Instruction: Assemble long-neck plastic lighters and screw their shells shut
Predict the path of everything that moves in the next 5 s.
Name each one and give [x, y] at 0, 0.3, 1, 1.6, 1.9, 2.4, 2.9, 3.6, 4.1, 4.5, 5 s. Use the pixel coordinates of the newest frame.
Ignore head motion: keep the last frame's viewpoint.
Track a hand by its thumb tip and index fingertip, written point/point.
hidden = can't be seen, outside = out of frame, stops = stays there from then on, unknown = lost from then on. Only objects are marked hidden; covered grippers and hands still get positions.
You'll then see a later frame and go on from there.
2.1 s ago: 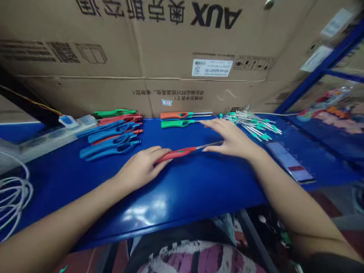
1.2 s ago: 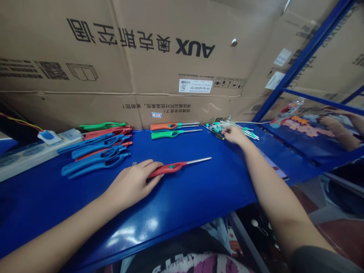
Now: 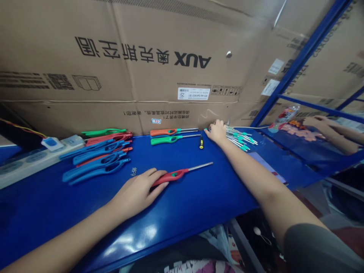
red long-neck lighter: [175, 174] [174, 170] [173, 166] [171, 165] [171, 165] [171, 165] [168, 166] [166, 166] [168, 173] stops
small teal plastic collar: hidden [209, 126] [209, 126] [201, 130] [202, 130] [193, 139] [177, 156] [180, 159] [181, 168] [182, 170] [181, 166]
left hand: [166, 183]/[170, 174] [165, 180]/[164, 176] [170, 177]/[171, 186] [168, 174]/[169, 184] [168, 175]/[169, 185] [169, 174]/[169, 184] [170, 176]/[169, 185] [164, 177]/[160, 162] [167, 183]/[164, 173] [168, 186]/[163, 173] [166, 181]/[164, 172]
right hand: [205, 130]/[208, 130] [205, 126]/[206, 127] [210, 123]/[208, 124] [201, 130]/[198, 126] [203, 125]/[198, 127] [193, 135]/[191, 136] [177, 153]/[176, 154] [182, 162]/[177, 157] [179, 171]/[179, 168] [180, 174]/[177, 174] [181, 169]/[181, 167]

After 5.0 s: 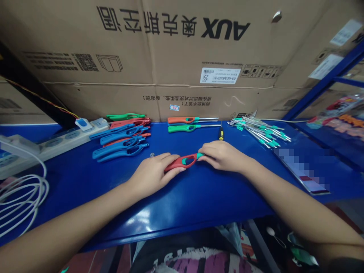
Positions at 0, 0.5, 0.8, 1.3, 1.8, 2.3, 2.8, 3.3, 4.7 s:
red long-neck lighter: [188, 161] [196, 168] [207, 166] [205, 169] [195, 175] [205, 174] stops
black and yellow screwdriver: [221, 133] [221, 133] [221, 139] [207, 129] [167, 142] [173, 143] [177, 145] [196, 135] [197, 141]
small teal plastic collar: [200, 156] [207, 163] [220, 163] [217, 163] hidden hidden hidden hidden [224, 167]
left hand: [184, 169]/[181, 160] [186, 177]/[187, 164] [180, 174]/[183, 162] [184, 178]/[188, 168] [187, 184]/[190, 175] [188, 183]/[192, 171] [174, 167]/[178, 165] [152, 154]/[162, 142] [171, 158]/[172, 159]
right hand: [199, 159]/[199, 157] [204, 168]/[210, 164] [214, 144]/[213, 141] [208, 123]/[206, 122] [168, 142]/[168, 137] [175, 141]/[178, 135] [178, 145]/[180, 141] [194, 136]/[195, 132] [199, 136]/[202, 127]

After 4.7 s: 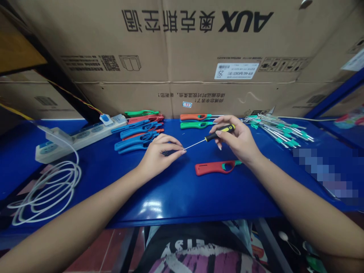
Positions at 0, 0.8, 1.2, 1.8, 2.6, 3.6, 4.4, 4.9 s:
black and yellow screwdriver: [212, 136] [218, 134] [218, 135] [221, 134] [220, 136] [211, 143] [207, 142] [214, 147]
tiny metal screw: [185, 149] [205, 165] hidden hidden hidden hidden [204, 164] [207, 168]
left hand: [185, 152]/[186, 152] [211, 181]/[211, 158] [181, 138]/[185, 134] [181, 134]/[183, 136] [181, 137]/[181, 138] [207, 174]/[209, 167] [209, 177]/[212, 165] [208, 181]/[211, 168]
right hand: [214, 131]/[217, 122] [209, 135]/[213, 112] [209, 140]/[213, 117] [211, 139]/[216, 117] [211, 140]/[213, 119] [201, 153]/[200, 127] [214, 138]/[199, 123] [206, 154]/[202, 133]

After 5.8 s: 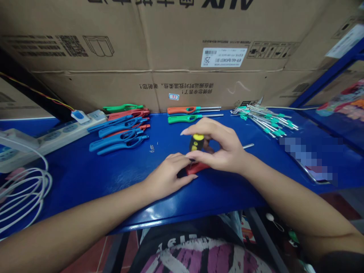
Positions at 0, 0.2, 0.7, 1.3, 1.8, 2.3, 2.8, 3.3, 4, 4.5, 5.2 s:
red long-neck lighter: [204, 166] [206, 163] [207, 164] [206, 165] [207, 164] [206, 165] [207, 165] [205, 166] [206, 165] [206, 165] [205, 159]
black and yellow screwdriver: [196, 146] [194, 145] [202, 150] [198, 150] hidden [201, 147] [199, 146] [202, 148] [198, 155] [207, 153] [263, 92]
left hand: [198, 176]/[198, 168] [197, 176]/[200, 166] [197, 176]/[196, 169] [193, 176]/[197, 169] [194, 176]/[197, 168] [194, 175]/[197, 167] [194, 175]/[197, 167] [195, 176]/[197, 166] [195, 176]/[198, 166] [195, 176]/[198, 167] [181, 170]/[190, 157]
right hand: [190, 155]/[183, 135] [200, 140]/[181, 130] [198, 149]/[190, 133] [200, 146]/[185, 127] [203, 139]/[186, 124] [191, 152]/[186, 131] [197, 145]/[179, 125] [193, 156]/[184, 137] [197, 154]/[181, 146] [197, 149]/[181, 138] [223, 101]/[233, 100]

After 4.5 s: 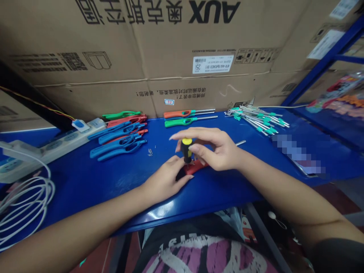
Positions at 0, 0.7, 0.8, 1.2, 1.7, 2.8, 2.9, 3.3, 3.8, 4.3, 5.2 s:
red long-neck lighter: [201, 165] [200, 159] [199, 158] [190, 121] [185, 117] stops
black and yellow screwdriver: [187, 150] hidden [254, 89] [244, 110] [235, 121] [240, 123] stops
small teal plastic collar: hidden [212, 152] [212, 152] [203, 117] [195, 115] stops
green lighter shell half: [122, 114] [122, 114] [122, 114] [122, 114] [122, 114] [121, 109] [124, 105] [195, 135] [201, 144] [201, 145] [206, 155]
green lighter shell half: [122, 116] [122, 116] [122, 116] [122, 116] [122, 116] [122, 111] [124, 107] [195, 137] [200, 146] [201, 147] [196, 147]
left hand: [192, 176]/[194, 167] [179, 171]/[186, 158] [181, 169]/[184, 159] [176, 127]/[176, 126] [171, 121]/[173, 118] [125, 110]/[123, 111] [126, 105]/[126, 107] [188, 133]/[186, 131] [187, 126]/[186, 119] [172, 122]/[171, 119] [188, 159]/[194, 150]
right hand: [188, 149]/[173, 140] [212, 105]/[221, 104] [226, 99]/[233, 101] [233, 117]/[232, 114] [227, 129]/[225, 123] [221, 117]/[219, 112] [220, 116]/[217, 112] [198, 144]/[194, 134] [214, 150]/[213, 148] [211, 150]/[215, 147] [211, 150]/[217, 150]

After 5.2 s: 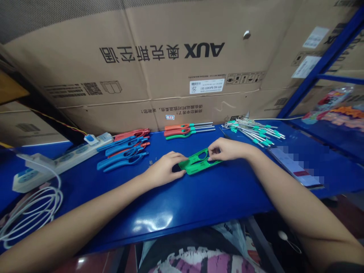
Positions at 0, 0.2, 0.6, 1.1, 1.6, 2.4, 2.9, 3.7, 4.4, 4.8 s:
green lighter shell half: [203, 166] [204, 171] [202, 171] [196, 170] stops
thin white tube with metal valve: hidden hidden hidden hidden hidden [231, 124] [229, 115] [194, 166] [199, 167] [199, 168]
left hand: [187, 170]/[192, 161] [183, 165]/[190, 160] [189, 180]/[193, 171] [181, 177]/[186, 168] [180, 177]/[185, 168] [179, 176]/[185, 168] [178, 176]/[184, 168] [183, 166]/[184, 166] [186, 166]/[191, 164] [187, 169]/[192, 166]
right hand: [208, 162]/[214, 162] [208, 167]/[217, 163] [215, 137]/[216, 137] [244, 132]/[244, 131] [243, 122]/[243, 121] [235, 127]/[236, 126] [234, 122]/[234, 120] [204, 167]/[203, 163] [211, 169]/[214, 165] [211, 166]/[214, 167]

